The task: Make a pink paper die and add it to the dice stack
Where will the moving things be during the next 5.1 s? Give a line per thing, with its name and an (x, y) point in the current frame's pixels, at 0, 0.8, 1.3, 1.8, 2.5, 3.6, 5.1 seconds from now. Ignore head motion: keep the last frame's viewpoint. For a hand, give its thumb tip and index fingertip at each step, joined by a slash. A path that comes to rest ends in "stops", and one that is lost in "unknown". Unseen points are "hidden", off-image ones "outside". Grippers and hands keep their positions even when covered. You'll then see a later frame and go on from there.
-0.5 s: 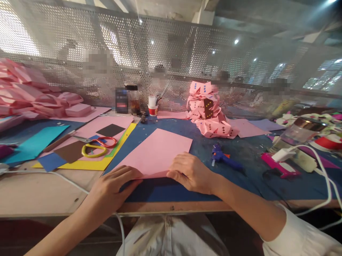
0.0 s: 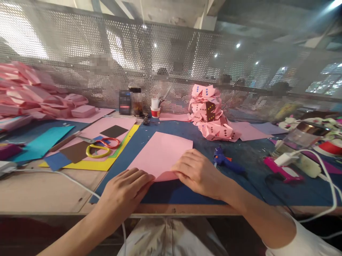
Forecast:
pink paper sheet: (161, 156) (159, 171) (160, 165) (160, 165) (161, 158) (163, 154) (165, 153)
left hand: (149, 182)/(152, 180) (137, 202)/(151, 195) (155, 192)/(160, 185) (142, 187)/(143, 172) (171, 203)/(179, 177) (172, 195)/(179, 169) (173, 193)/(180, 168)
right hand: (178, 172)/(174, 173) (205, 187)/(193, 185) (193, 191)/(188, 192) (193, 184)/(192, 190) (203, 186)/(199, 178) (206, 187)/(201, 180) (221, 186)/(213, 180)

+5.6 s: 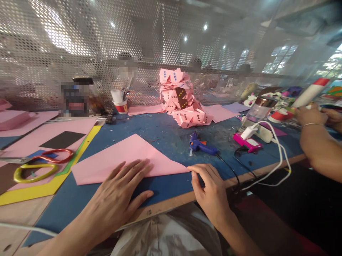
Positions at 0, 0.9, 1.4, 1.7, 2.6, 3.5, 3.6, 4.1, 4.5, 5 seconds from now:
right hand: (196, 174)/(189, 170) (194, 176)/(188, 174) (194, 176)/(187, 173) (194, 176)/(187, 174) (195, 178)/(187, 176) (199, 183)/(186, 176) stops

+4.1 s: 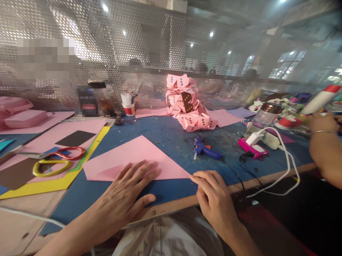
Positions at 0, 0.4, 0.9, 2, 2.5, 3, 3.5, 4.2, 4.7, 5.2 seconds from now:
left hand: (151, 197)/(159, 172) (150, 199)/(161, 176) (152, 199)/(163, 175) (152, 199)/(163, 175) (153, 198)/(164, 175) (153, 199)/(163, 175) (152, 203)/(164, 181) (141, 201)/(154, 181) (132, 198)/(146, 181) (144, 176)/(144, 175)
right hand: (204, 186)/(190, 179) (204, 186)/(190, 178) (203, 185)/(190, 178) (175, 189)/(172, 184) (197, 186)/(190, 181) (184, 190)/(178, 180) (176, 188)/(170, 184) stops

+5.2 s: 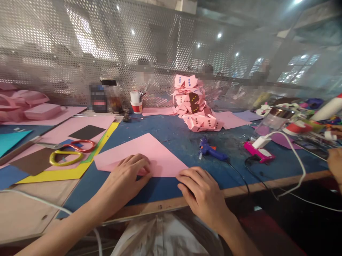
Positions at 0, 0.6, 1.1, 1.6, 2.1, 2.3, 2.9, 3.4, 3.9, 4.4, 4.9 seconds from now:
left hand: (151, 172)/(151, 170) (145, 172)/(147, 171) (136, 173)/(142, 160) (126, 171)/(132, 157) (115, 171)/(122, 157) (110, 169)/(116, 157) (103, 170)/(115, 159) (133, 189)/(141, 172) (136, 193)/(146, 175) (136, 192)/(146, 175) (133, 192)/(143, 173)
right hand: (182, 185)/(176, 180) (182, 185)/(177, 180) (182, 185)/(177, 180) (182, 186)/(176, 180) (182, 185)/(176, 179) (182, 185)/(176, 179) (182, 185)/(176, 179) (183, 185)/(177, 179) (144, 194)/(143, 179) (163, 188)/(161, 182) (190, 185)/(183, 179)

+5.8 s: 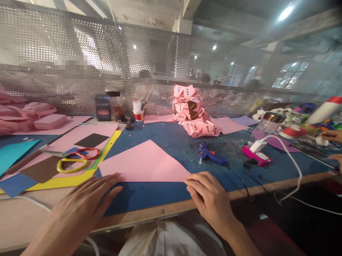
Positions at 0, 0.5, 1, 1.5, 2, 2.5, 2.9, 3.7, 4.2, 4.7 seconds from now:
pink paper sheet: (147, 164) (148, 163) (148, 163) (150, 161) (151, 157) (150, 165) (149, 164) (142, 196) (150, 194) (160, 176)
left hand: (119, 193)/(123, 174) (128, 172)/(128, 158) (128, 169)/(126, 155) (124, 167)/(125, 154) (128, 164)/(123, 148) (123, 164)/(121, 146) (120, 158)/(121, 146) (103, 189)/(118, 183) (118, 208)/(129, 190) (119, 195)/(124, 187)
right hand: (191, 187)/(185, 183) (191, 187)/(185, 182) (191, 187)/(185, 183) (191, 187)/(185, 183) (185, 173)/(181, 161) (162, 143)/(165, 148) (167, 140)/(172, 148) (182, 172)/(175, 169) (184, 192)/(174, 188) (181, 184)/(180, 191)

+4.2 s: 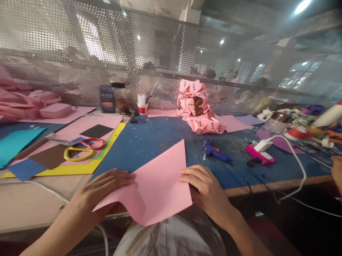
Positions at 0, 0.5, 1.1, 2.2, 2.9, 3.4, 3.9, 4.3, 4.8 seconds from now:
pink paper sheet: (155, 186) (164, 170) (162, 169) (158, 166) stops
left hand: (124, 197)/(134, 181) (124, 185)/(129, 178) (126, 187)/(129, 179) (126, 175)/(116, 180) (126, 175)/(121, 176) (126, 175)/(121, 176) (127, 175)/(123, 168) (128, 178)/(136, 172) (130, 184)/(137, 177)
right hand: (187, 185)/(178, 181) (185, 178)/(184, 184) (186, 184)/(182, 179) (184, 171)/(188, 177) stops

